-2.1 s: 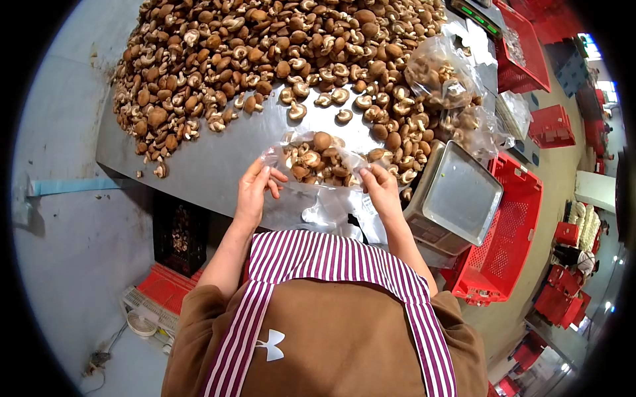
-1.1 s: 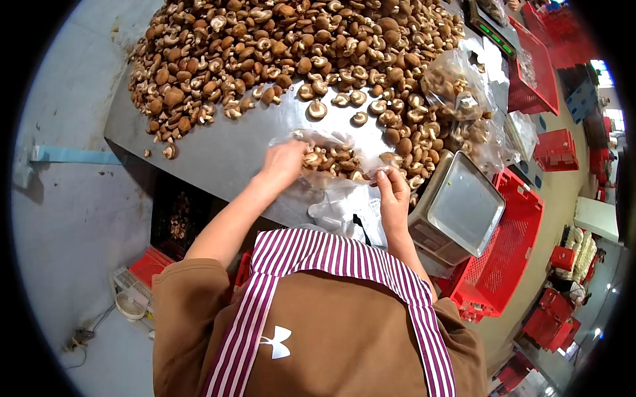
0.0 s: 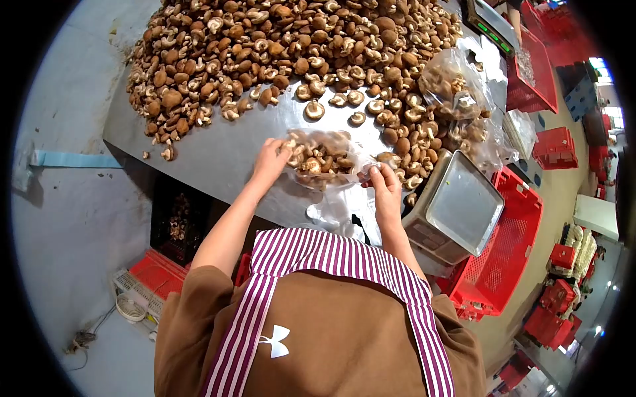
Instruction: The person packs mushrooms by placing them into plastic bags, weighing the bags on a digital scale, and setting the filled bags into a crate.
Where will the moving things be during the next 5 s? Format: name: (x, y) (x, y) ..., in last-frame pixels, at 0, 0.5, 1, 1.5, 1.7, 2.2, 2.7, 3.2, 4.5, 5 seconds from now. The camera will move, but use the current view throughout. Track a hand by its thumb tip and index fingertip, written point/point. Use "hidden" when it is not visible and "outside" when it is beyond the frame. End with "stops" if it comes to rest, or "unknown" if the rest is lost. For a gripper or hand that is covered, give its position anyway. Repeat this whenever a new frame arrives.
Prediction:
clear plastic bag of mushrooms: (323, 160) (324, 160) (325, 160) (322, 161) (322, 161) (316, 158) (320, 159) (342, 164) (480, 217) (477, 215)
small mushroom piece: hidden hidden hidden (285, 160) (281, 155) (217, 179) hidden hidden hidden hidden
left hand: (287, 149)/(286, 140) (289, 155)/(295, 150) (291, 159)/(295, 148) (287, 165)/(284, 162) (285, 158)/(282, 158) (216, 185)/(219, 185) (211, 177)/(213, 174) (298, 147)/(307, 149) (478, 217)/(479, 204) (446, 185)/(444, 180)
right hand: (373, 168)/(366, 169) (376, 167)/(369, 168) (374, 167)/(367, 167) (375, 166)/(367, 166) (373, 164)/(366, 166) (369, 163)/(363, 164) (363, 165)/(357, 164) (408, 153)/(394, 159) (506, 242)/(506, 239) (508, 246)/(508, 241)

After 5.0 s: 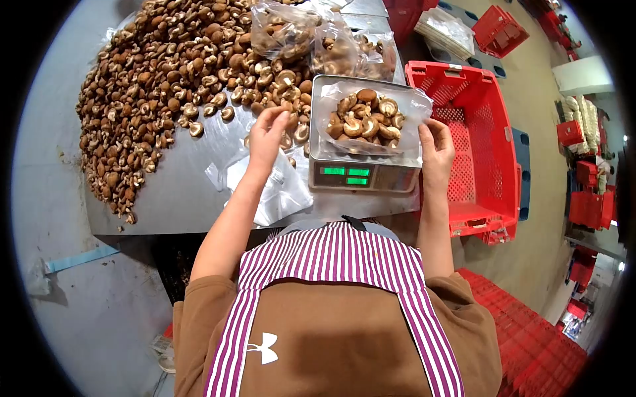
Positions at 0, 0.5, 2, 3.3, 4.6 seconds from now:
brown shiitake mushroom: hidden hidden (301, 120) (402, 126) hidden
left hand: (283, 114)/(287, 110) (249, 129)/(250, 127) (307, 128)/(301, 122) (389, 132)/(398, 122) (307, 94)/(280, 65)
right hand: (420, 127)/(424, 123) (445, 109)/(437, 107) (445, 155)/(439, 154) (414, 139)/(408, 142) (417, 137)/(416, 136)

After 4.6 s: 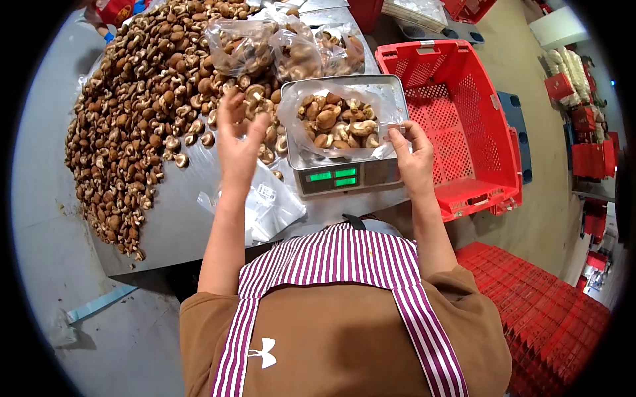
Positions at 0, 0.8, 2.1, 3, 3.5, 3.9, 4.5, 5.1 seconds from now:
left hand: (265, 114)/(235, 90) (292, 132)/(298, 110) (342, 193)/(337, 189) (332, 205)/(332, 200) (326, 197)/(330, 196) (311, 196)/(317, 195) (307, 211)/(303, 202) (263, 171)/(264, 175)
right hand: (391, 131)/(390, 129) (396, 129)/(403, 117) (358, 199)/(344, 176) (339, 212)/(339, 194) (337, 208)/(336, 193) (336, 205)/(333, 192) (297, 166)/(284, 130) (389, 138)/(391, 110)

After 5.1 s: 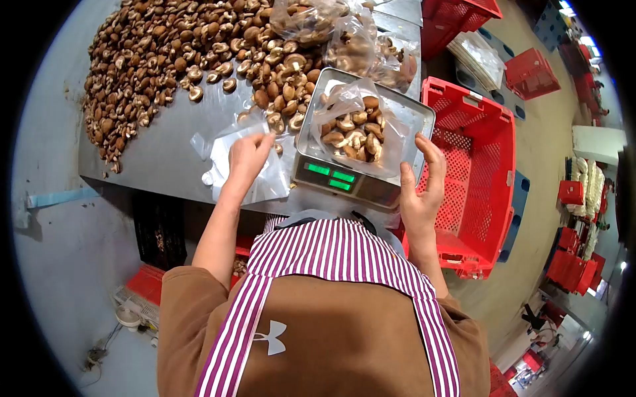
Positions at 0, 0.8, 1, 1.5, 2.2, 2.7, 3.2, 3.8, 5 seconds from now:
clear plastic bag of mushrooms: (356, 129) (384, 130) (375, 124) (368, 130) (365, 132) (428, 146) (425, 199) (421, 210) (421, 210)
clear plastic bag of mushrooms: (304, 19) (304, 19) (304, 19) (304, 19) (304, 19) (304, 19) (306, 16) (320, 5) (373, 126)
left hand: (268, 140)/(268, 144) (355, 111)/(363, 110) (399, 152)/(406, 145) (349, 109)/(346, 103) (351, 77)/(358, 84) (454, 229)/(473, 219) (284, 19)/(277, 8) outside (302, 106)/(309, 94)
right hand: (405, 167)/(420, 143) (425, 140)/(417, 133) (413, 136)/(399, 116) (397, 149)/(402, 150) (392, 158)/(393, 151) (432, 162)/(440, 150) (436, 196)/(431, 191) (451, 195)/(449, 190) (450, 144)/(451, 131)

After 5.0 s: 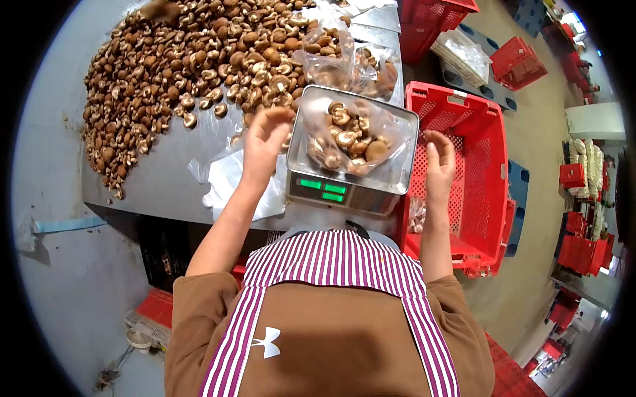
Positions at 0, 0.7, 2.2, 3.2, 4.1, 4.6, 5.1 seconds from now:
clear plastic bag of mushrooms: (352, 137) (359, 138) (345, 137) (347, 138) (334, 149) (344, 147) (357, 144)
left hand: (284, 126)/(289, 114) (335, 143)/(331, 137) (274, 108)/(246, 85) (285, 150)/(296, 142) (309, 131)/(313, 128) (331, 137)/(334, 139) (346, 113)/(349, 98)
right hand: (432, 144)/(432, 132) (406, 140)/(407, 137) (399, 147)/(412, 130) (423, 153)/(415, 154) (369, 148)/(376, 141) (360, 136)/(347, 131) (367, 174)/(371, 147)

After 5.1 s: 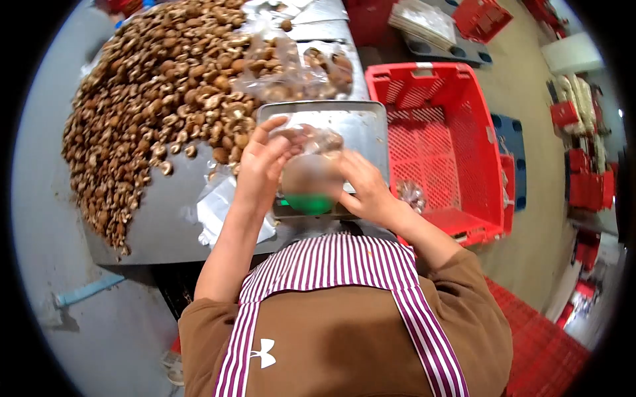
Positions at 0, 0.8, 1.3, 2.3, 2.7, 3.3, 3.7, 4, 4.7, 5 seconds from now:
clear plastic bag of mushrooms: (313, 162) (410, 174) (419, 180) stops
clear plastic bag of mushrooms: (271, 66) (271, 66) (287, 46) (289, 181) (299, 172) (310, 165) (313, 163) (313, 164) (316, 163) (318, 166)
left hand: (286, 141)/(288, 121) (252, 94)/(231, 66) (297, 12)/(301, 15) (236, 179)/(229, 163) (294, 160)/(289, 150) (324, 181)/(326, 152) (314, 171)/(324, 148) (313, 171)/(328, 150) (307, 158)/(311, 144) (290, 159)/(292, 139)
right hand: (331, 190)/(326, 163) (413, 174)/(415, 172) (438, 143)/(432, 141) (349, 173)/(343, 145) (324, 147)/(324, 138) (349, 156)/(350, 149) (358, 154)/(354, 151) (361, 151)/(356, 149) (369, 147)/(362, 146) (355, 161)/(354, 137)

